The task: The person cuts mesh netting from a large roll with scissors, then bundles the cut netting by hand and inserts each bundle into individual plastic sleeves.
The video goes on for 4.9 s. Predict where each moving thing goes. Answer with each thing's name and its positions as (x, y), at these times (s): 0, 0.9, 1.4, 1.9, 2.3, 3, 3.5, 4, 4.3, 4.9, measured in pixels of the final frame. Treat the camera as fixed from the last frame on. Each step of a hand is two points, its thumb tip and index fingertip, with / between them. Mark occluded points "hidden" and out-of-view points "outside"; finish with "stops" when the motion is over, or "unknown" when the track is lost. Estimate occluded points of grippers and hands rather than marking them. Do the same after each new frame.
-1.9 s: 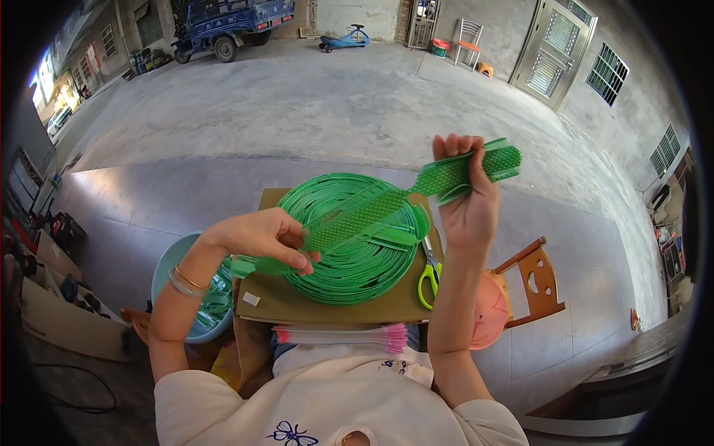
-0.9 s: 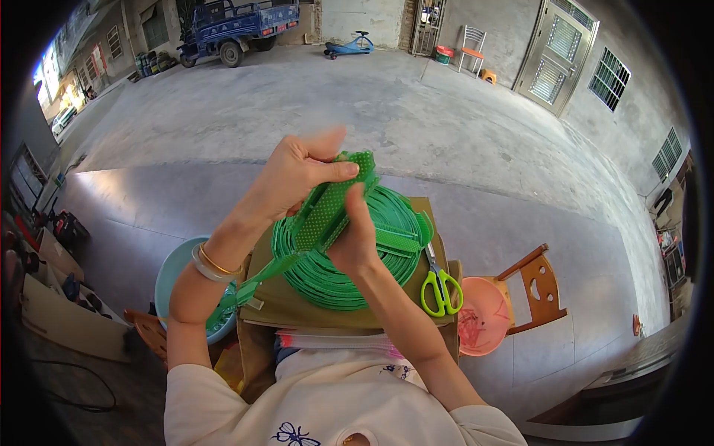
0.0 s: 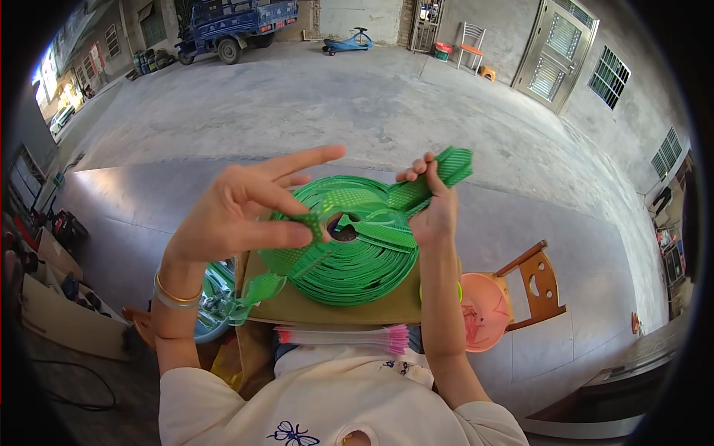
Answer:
green dotted mesh strip: (396, 196) (353, 210) (351, 221) (431, 200) (396, 215) (366, 247) (367, 263) (347, 236) (357, 253) (343, 265)
left hand: (306, 244)/(322, 229) (369, 171)/(370, 172) (359, 176)/(359, 164) (300, 277)/(315, 265) (324, 260)/(337, 242) (360, 203)/(366, 193) (352, 218)/(358, 206) (356, 213)/(351, 221) (339, 225)/(347, 210) (339, 231)/(351, 216)
right hand: (440, 161)/(428, 156) (344, 189)/(329, 198) (336, 204)/(323, 204) (476, 164)/(472, 157) (410, 186)/(401, 183) (355, 232)/(337, 239) (349, 266)/(335, 266) (364, 238)/(366, 209) (360, 239)/(357, 219) (338, 267)/(331, 271)

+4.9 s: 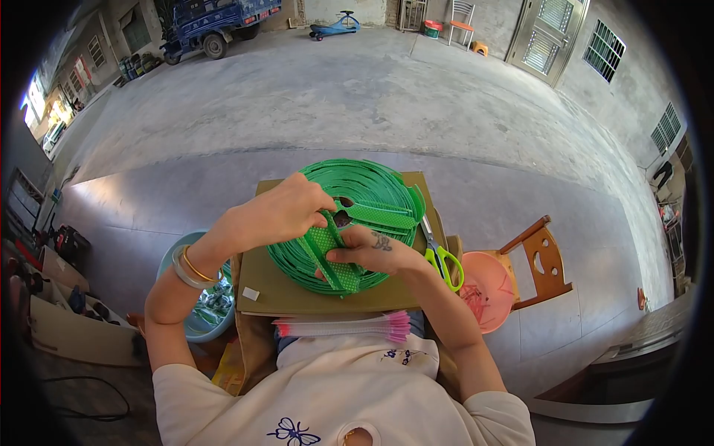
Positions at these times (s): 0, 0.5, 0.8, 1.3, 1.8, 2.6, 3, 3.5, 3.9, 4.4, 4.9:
green dotted mesh strip: (332, 254) (372, 212) (374, 218) (388, 202) (395, 203) (347, 233) (401, 206) (390, 211) (373, 239) (380, 182) (332, 234)
clear plastic sleeve: hidden hidden hidden hidden hidden hidden hidden (345, 325) (333, 209) (352, 194) (286, 184)
left hand: (324, 219)/(337, 202) (327, 258)/(352, 250) (343, 257)/(355, 250) (348, 239)/(345, 236) (357, 238)/(356, 232) (328, 209)/(330, 200) (345, 307)/(348, 297) (340, 321)/(340, 323) (311, 207)/(317, 203) (315, 241)/(331, 210) (307, 206)/(304, 183)
right hand: (328, 256)/(322, 260) (382, 201)/(355, 203) (382, 203)/(353, 202) (387, 195)/(364, 192) (391, 202)/(364, 192) (351, 249)/(345, 256) (397, 214)/(386, 231) (391, 219)/(379, 235) (379, 236)/(365, 244) (380, 179)/(365, 187) (338, 242)/(337, 260)

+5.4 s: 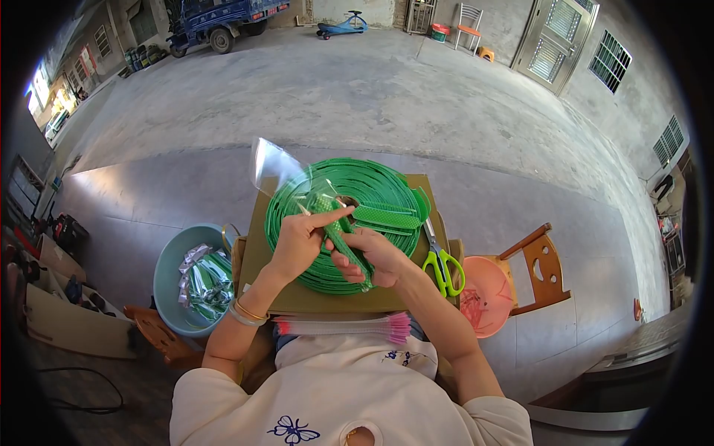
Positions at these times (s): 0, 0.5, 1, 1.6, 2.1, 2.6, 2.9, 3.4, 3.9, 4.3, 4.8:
green dotted mesh strip: (338, 234) (338, 229) (336, 226) (332, 226) (317, 216) (307, 216) (307, 216) (315, 214) stops
clear plastic sleeve: (292, 184) (298, 170) (308, 190) (312, 208) (308, 208) (305, 214) (305, 214) (315, 214) stops
left hand: (318, 235)/(344, 206) (317, 233)/(338, 225) (319, 241)/(343, 232) (330, 242)/(343, 227) (341, 254)/(339, 214) (330, 249)/(316, 216) (326, 252)/(314, 221) (330, 253)/(317, 223) unknown
right hand: (339, 232)/(331, 246) (334, 234)/(332, 246) (340, 242)/(328, 256) (357, 254)/(355, 238) (340, 249)/(337, 234) (346, 251)/(345, 239) (343, 257)/(343, 249) (460, 217)/(462, 217) (465, 277)/(464, 279) (467, 274)/(465, 274) (465, 288)/(465, 286)

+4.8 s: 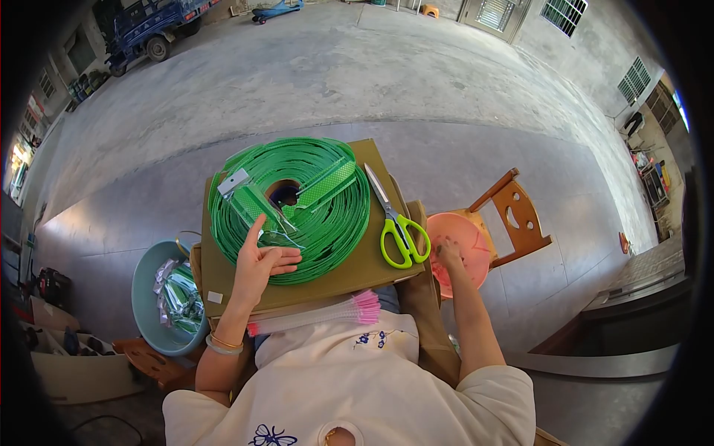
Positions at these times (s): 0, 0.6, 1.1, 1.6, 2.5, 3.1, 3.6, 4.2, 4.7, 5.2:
green dotted mesh strip: (253, 206) (255, 208) (274, 221) (278, 238) (285, 248) (286, 249) (290, 246) (285, 237) (176, 295) hidden
clear plastic sleeve: (253, 206) (255, 209) (278, 228) (277, 235) (283, 240) (283, 241) (287, 237) (282, 223) (172, 289) hidden
left hand: (277, 248)/(262, 218) (278, 247)/(263, 213) (258, 269)/(259, 242) (292, 279)/(291, 272) (284, 287)/(282, 292) (285, 288)/(283, 293) (290, 291)/(284, 294) (277, 276)/(281, 279) (176, 302)/(169, 300) (213, 195)/(219, 174)
right hand: (437, 248)/(437, 246) (426, 187)/(422, 188) (305, 256)/(283, 235) (313, 274)/(308, 265) (310, 280)/(317, 283) (313, 278)/(313, 272) (309, 268)/(322, 263) (308, 262)/(321, 258) (390, 216)/(393, 212) (385, 230)/(392, 224)

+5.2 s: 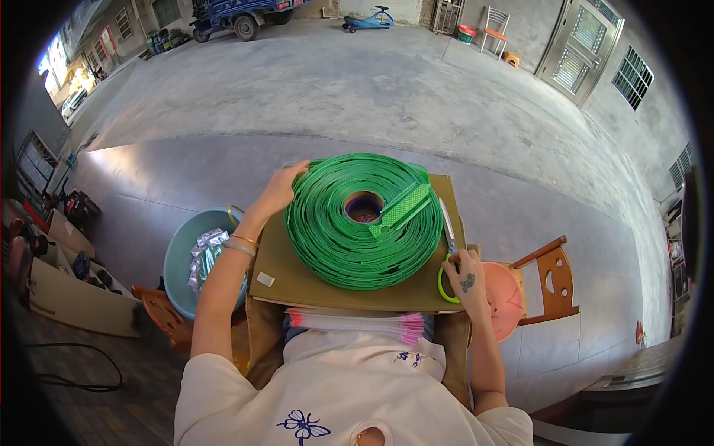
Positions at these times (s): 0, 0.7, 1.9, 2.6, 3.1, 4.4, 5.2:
green-handled scissors: (451, 254) (452, 257) (467, 252) (441, 296) (426, 288) (467, 254) (472, 267)
green dotted mesh strip: (303, 169) (265, 214) (289, 273) (347, 214) (363, 246) (297, 223) (466, 149)
left hand: (297, 184)/(308, 166) (284, 274)/(294, 267) (354, 311)/(346, 302) (373, 199)/(373, 203) (388, 229)/(388, 231) (315, 211)/(313, 213) (402, 215)/(413, 187)
right hand: (448, 264)/(455, 259) (452, 264)/(467, 256) (470, 262)/(475, 266) (477, 307)/(443, 328) (443, 297)/(422, 322) (466, 272)/(476, 265) (520, 121)/(502, 120)

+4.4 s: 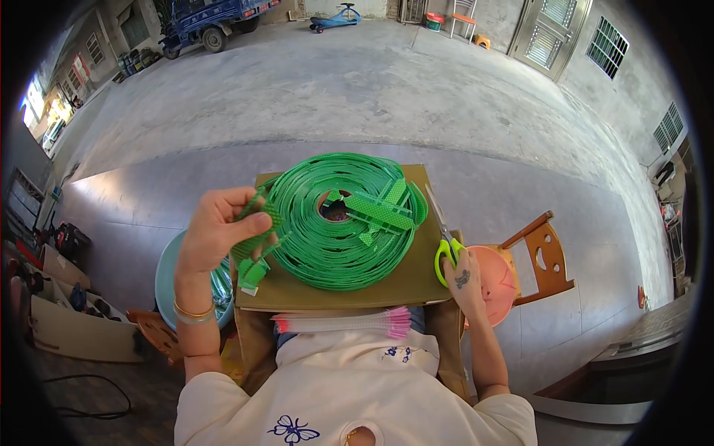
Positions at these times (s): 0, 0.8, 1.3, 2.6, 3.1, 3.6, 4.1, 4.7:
green-handled scissors: (447, 241) (434, 257) stops
green dotted mesh strip: (257, 232) (408, 135) (380, 154) (498, 138) (384, 126) (338, 175) (453, 138) (344, 179)
left hand: (272, 218)/(272, 220) (351, 212)/(363, 182) (323, 199)/(333, 181) (318, 217)/(332, 201) (357, 188)/(358, 159) (337, 112)/(349, 99) (309, 293)/(328, 278) (345, 139)/(344, 124)
right hand: (448, 260)/(457, 251) (463, 95)/(445, 98) (430, 116)/(417, 119) (600, 94)/(592, 62) (430, 87)/(347, 101) (331, 159)/(288, 184) (492, 85)/(483, 79) (392, 116)/(308, 135)

